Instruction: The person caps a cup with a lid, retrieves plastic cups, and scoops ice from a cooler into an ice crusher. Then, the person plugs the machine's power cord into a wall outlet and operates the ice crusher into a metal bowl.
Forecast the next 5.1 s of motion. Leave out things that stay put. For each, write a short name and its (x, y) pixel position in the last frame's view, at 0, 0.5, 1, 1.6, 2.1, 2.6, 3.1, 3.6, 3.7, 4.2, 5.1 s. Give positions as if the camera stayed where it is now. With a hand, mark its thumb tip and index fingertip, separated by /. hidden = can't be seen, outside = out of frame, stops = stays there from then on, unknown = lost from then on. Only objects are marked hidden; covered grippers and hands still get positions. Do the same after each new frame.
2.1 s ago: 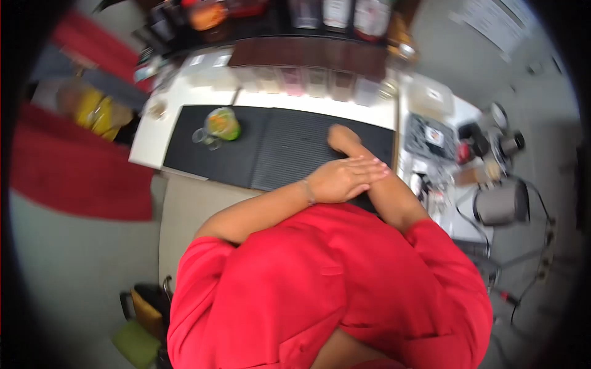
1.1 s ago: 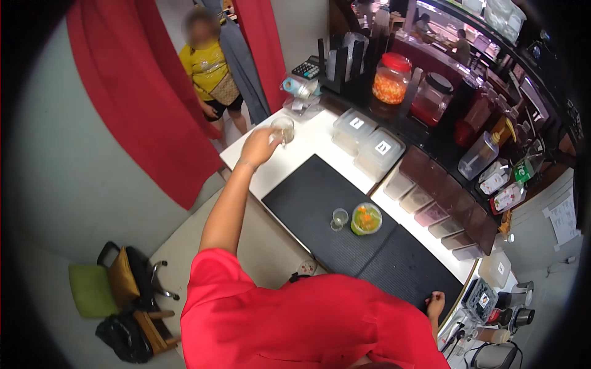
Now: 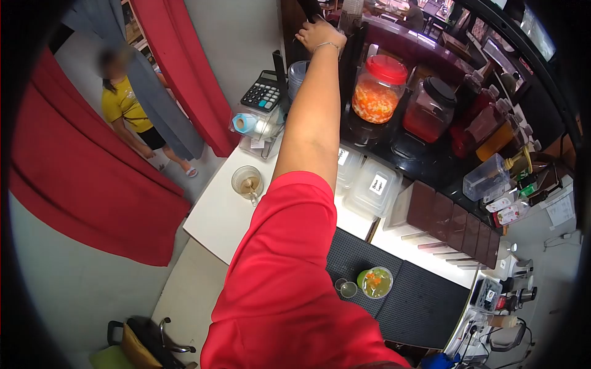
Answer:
clear plastic lid: hidden (368, 37) (421, 244) (280, 203) (208, 259) (220, 274) (332, 333) (391, 288) (378, 293) (373, 288) (373, 286)
clear plastic lids: hidden hidden (435, 233) (300, 190) (344, 30) (354, 29) hidden hidden hidden hidden hidden
left hand: (339, 34)/(314, 22) (377, 56)/(357, 26) (421, 253)/(419, 224) (291, 209)/(277, 188) (216, 268)/(206, 262) (238, 280)/(212, 270) (336, 329)/(316, 315) (348, 311)/(346, 302) (352, 307)/(351, 298) (362, 294)/(358, 285) (363, 289)/(358, 282)
right hand: (428, 364)/(429, 365) (450, 349)/(450, 349) (439, 243)/(436, 241) (309, 196)/(310, 190) (352, 32)/(354, 32) (342, 35)/(349, 28) (351, 333)/(332, 308) (387, 298)/(392, 266) (382, 299)/(383, 270) (375, 300)/(366, 276) (377, 299)/(368, 275)

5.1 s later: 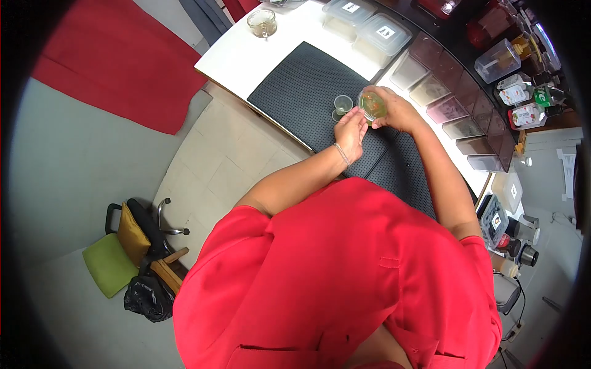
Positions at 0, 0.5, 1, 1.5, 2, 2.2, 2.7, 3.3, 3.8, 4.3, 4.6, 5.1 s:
left hand: (362, 112)/(359, 108) (358, 106)/(359, 108) (365, 117)/(359, 109) (355, 109)/(358, 115) (306, 109)/(308, 117) (280, 91)/(282, 106) (288, 14)/(290, 22) (333, 57)/(334, 59) (305, 79)/(306, 78) (283, 67)/(288, 54) (285, 81)/(295, 61) (285, 75)/(295, 64)
right hand: (377, 126)/(367, 90) (378, 127)/(367, 90) (377, 128)/(370, 90) (376, 127)/(379, 83) (393, 138)/(410, 105) (403, 151)/(415, 129) (424, 196)/(436, 185) (393, 143)/(415, 119) (362, 121)/(386, 84) outside outside outside

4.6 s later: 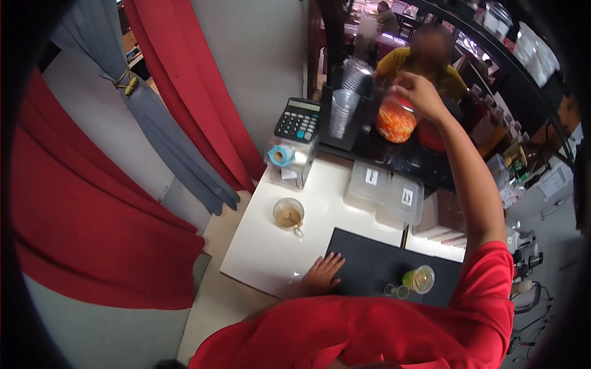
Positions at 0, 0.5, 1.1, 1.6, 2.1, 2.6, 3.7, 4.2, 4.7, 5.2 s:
stack of clear plastic cups: (366, 42) (374, 36) (366, 35) (407, 42) (367, 183) (335, 188) (354, 207) (353, 119) (366, 35) hidden
empty clear plastic cup: hidden hidden hidden hidden (388, 175) (437, 177) (377, 261) stops
left hand: (339, 280)/(344, 260) (336, 274)/(340, 258) (336, 274)/(340, 260) (333, 269)/(337, 264) (369, 213)/(336, 155) (312, 204)/(318, 177) (325, 208)/(341, 202) (326, 203)/(285, 154) (284, 270)/(283, 258) (349, 279)/(361, 248)
right hand: (395, 87)/(397, 85) (367, 59)/(361, 59) (365, 55)/(360, 50) (425, 48)/(424, 49) (401, 156)/(391, 152) (467, 167)/(447, 165) (391, 238)/(395, 220) (380, 101)/(382, 81) (353, 49)/(373, 39) (461, 151)/(463, 133)

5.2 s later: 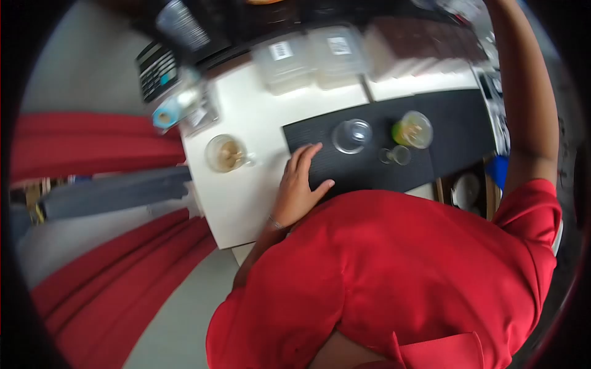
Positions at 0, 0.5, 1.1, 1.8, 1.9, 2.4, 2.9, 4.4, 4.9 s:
empty clear plastic cup: (352, 136) (362, 136) (511, 192) (493, 122) (487, 117) stops
pale blue plastic scoop: hidden hidden (523, 175) (523, 175) (523, 175) (528, 179) (515, 199) (518, 194) (518, 194)
metal tongs: hidden hidden hidden (523, 189) (526, 183) (510, 181) stops
left hand: (329, 185)/(318, 145) (368, 143)/(372, 116) (510, 193)/(507, 179) (492, 137)/(492, 115) (486, 132)/(485, 111) (481, 139)/(482, 116) (505, 163)/(507, 162) (508, 190)/(509, 190) (530, 235)/(536, 237)
right hand: outside (523, 225)/(524, 220) (505, 226)/(511, 205) (525, 198)/(524, 196) (532, 194)/(532, 192) (527, 185)/(524, 188) (510, 200)/(507, 199) (519, 256)/(517, 258) (520, 257)/(519, 248)

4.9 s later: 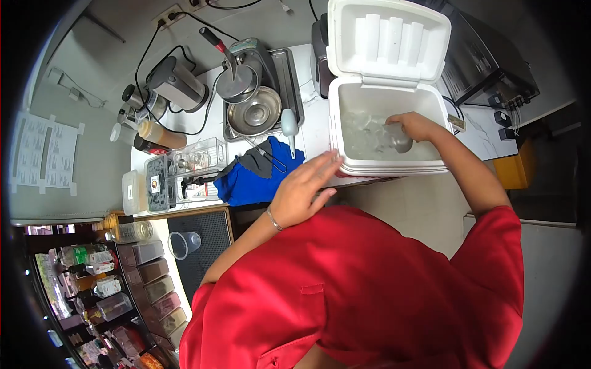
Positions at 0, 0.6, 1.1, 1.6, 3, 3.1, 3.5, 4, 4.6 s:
metal ice scoop: (397, 137) (384, 141) (379, 140) (372, 145) (366, 97) (333, 93) (272, 94) (262, 93) (280, 109)
ice crusher lid with red-handled lever: (233, 74) (233, 74) (233, 74) (233, 74) (228, 76) (228, 72) (234, 54) (238, 56) (247, 59)
left hand: (331, 189)/(342, 160) (326, 186)/(346, 165) (323, 185)/(345, 165) (326, 185)/(346, 164) (211, 49)/(205, 30) (209, 38)/(209, 23) (216, 15)/(213, 7) (216, 24)/(215, 10) (228, 99)/(230, 95)
right hand: (407, 131)/(390, 127) (403, 133)/(375, 128) (393, 131)/(369, 128) (391, 134)/(369, 131) (398, 111)/(377, 87) (365, 109)/(347, 83) (285, 103)/(288, 83) (268, 98)/(274, 84) (288, 131)/(286, 106)

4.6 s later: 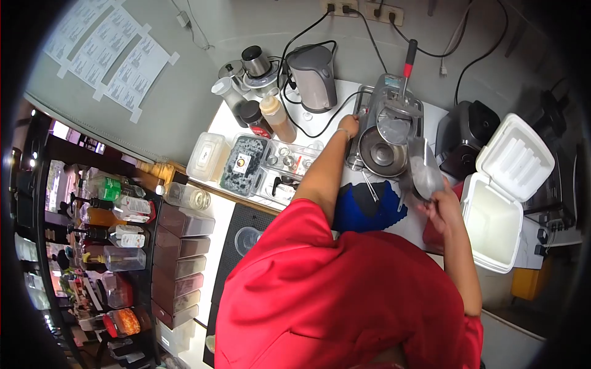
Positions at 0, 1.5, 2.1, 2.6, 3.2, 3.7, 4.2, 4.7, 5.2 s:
pale blue plastic scoop: (404, 187) (404, 187) (404, 187) (404, 187) (409, 176) (422, 167) (410, 147) (421, 165) (458, 183)
metal ice scoop: (425, 171) (491, 219) (492, 218) (478, 231) (476, 229) (476, 229) (476, 229) (476, 229) hidden
ice crusher lid with red-handled lever: (402, 100) (402, 100) (402, 100) (401, 102) (408, 128) (406, 127) (401, 106) (397, 109) (394, 119)
left hand: (357, 121)/(358, 118) (339, 122)/(335, 120) (347, 131)/(343, 129) (427, 50)/(423, 41) (416, 118)/(406, 112) (421, 109)/(413, 100) (427, 55)/(419, 49) (429, 64)/(426, 63) (425, 101)/(422, 99)
right hand: (432, 198)/(433, 173) (499, 236)/(501, 217) (500, 235)/(502, 215) (491, 239)/(487, 221) (392, 196)/(401, 189) (418, 184)/(427, 181) (431, 165)/(426, 152) (418, 173)/(416, 162) (440, 192)/(450, 192)

